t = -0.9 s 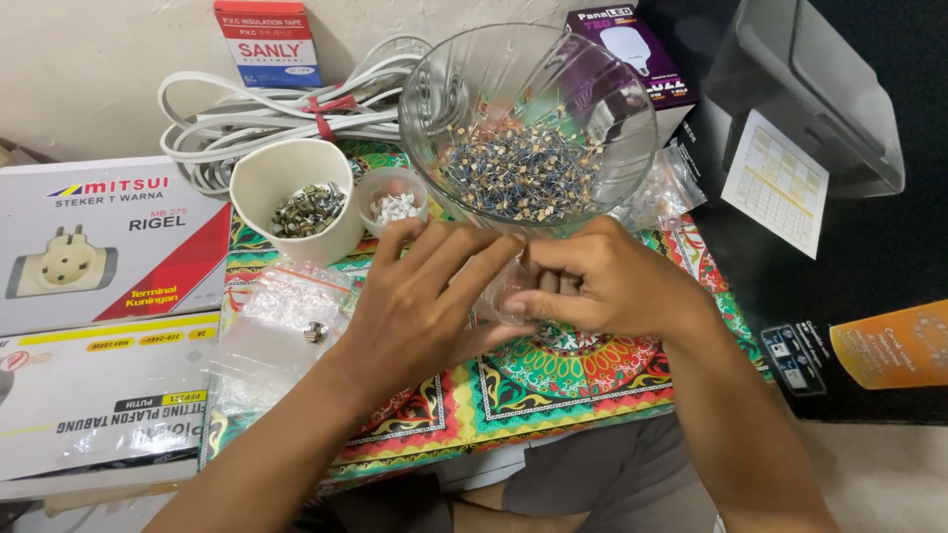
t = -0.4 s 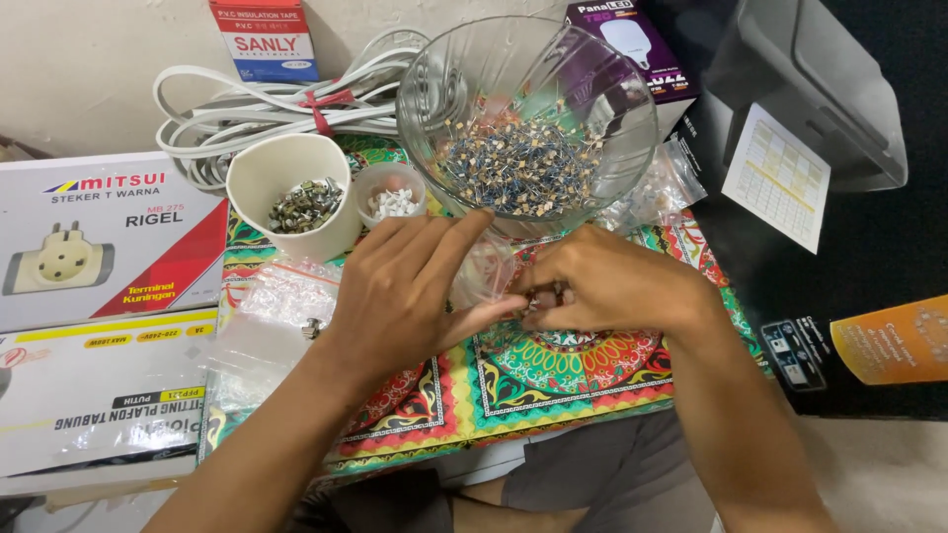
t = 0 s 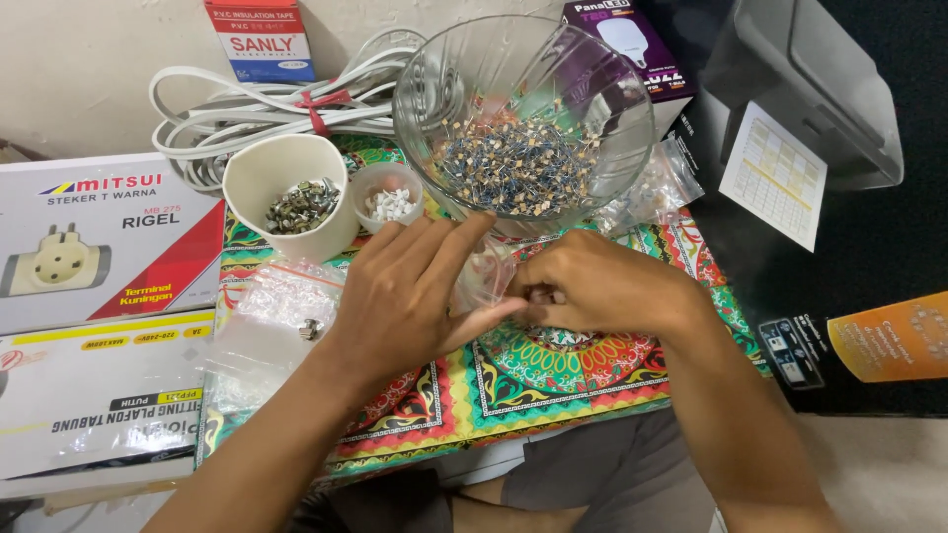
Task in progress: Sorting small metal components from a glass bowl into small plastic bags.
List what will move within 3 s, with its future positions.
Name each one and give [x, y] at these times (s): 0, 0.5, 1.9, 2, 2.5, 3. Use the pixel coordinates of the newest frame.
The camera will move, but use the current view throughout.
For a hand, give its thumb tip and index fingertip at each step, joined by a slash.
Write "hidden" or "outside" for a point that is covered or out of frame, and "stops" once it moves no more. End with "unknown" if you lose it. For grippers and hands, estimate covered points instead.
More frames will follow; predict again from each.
small metal component with wire leads: hidden hidden [535, 306] [535, 304] [530, 295] [549, 274]
left hand: [532, 302]/[487, 221] [530, 306]/[489, 224] [520, 296]/[488, 226] [524, 299]/[489, 227] [527, 330]/[498, 240] [530, 325]/[490, 236]
right hand: [513, 315]/[544, 311] [532, 303]/[523, 308] [555, 299]/[555, 304] [559, 304]/[559, 306] [544, 293]/[540, 290] [554, 263]/[562, 267]

